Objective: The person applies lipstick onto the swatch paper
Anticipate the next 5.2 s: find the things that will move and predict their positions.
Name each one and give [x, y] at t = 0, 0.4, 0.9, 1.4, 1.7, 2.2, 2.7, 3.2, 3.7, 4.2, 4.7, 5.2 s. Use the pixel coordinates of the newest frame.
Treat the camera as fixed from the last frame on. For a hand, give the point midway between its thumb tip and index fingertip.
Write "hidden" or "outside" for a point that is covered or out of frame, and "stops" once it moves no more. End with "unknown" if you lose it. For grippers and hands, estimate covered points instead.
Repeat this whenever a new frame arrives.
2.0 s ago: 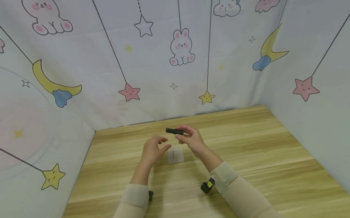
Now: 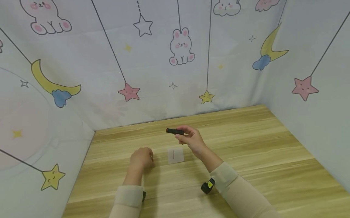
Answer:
small lipstick cap: hidden hidden [153, 149] [158, 137] [158, 135] [159, 134] [163, 135] stops
left hand: [151, 160] [151, 159] [158, 149] [157, 135] [156, 133] [157, 132] [162, 133] [162, 132] [165, 132] [166, 133] stops

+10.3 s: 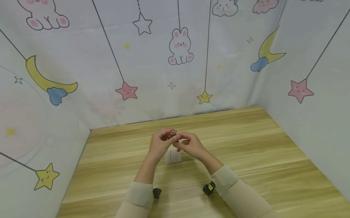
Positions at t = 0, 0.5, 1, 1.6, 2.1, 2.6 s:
small lipstick cap: [173, 133] [175, 136] [178, 140] [181, 142] [182, 144] [183, 146]
left hand: [175, 134] [178, 137] [180, 141] [181, 142] [182, 145] [183, 146]
right hand: [170, 140] [172, 143] [174, 146] [176, 147] [178, 149] [179, 151]

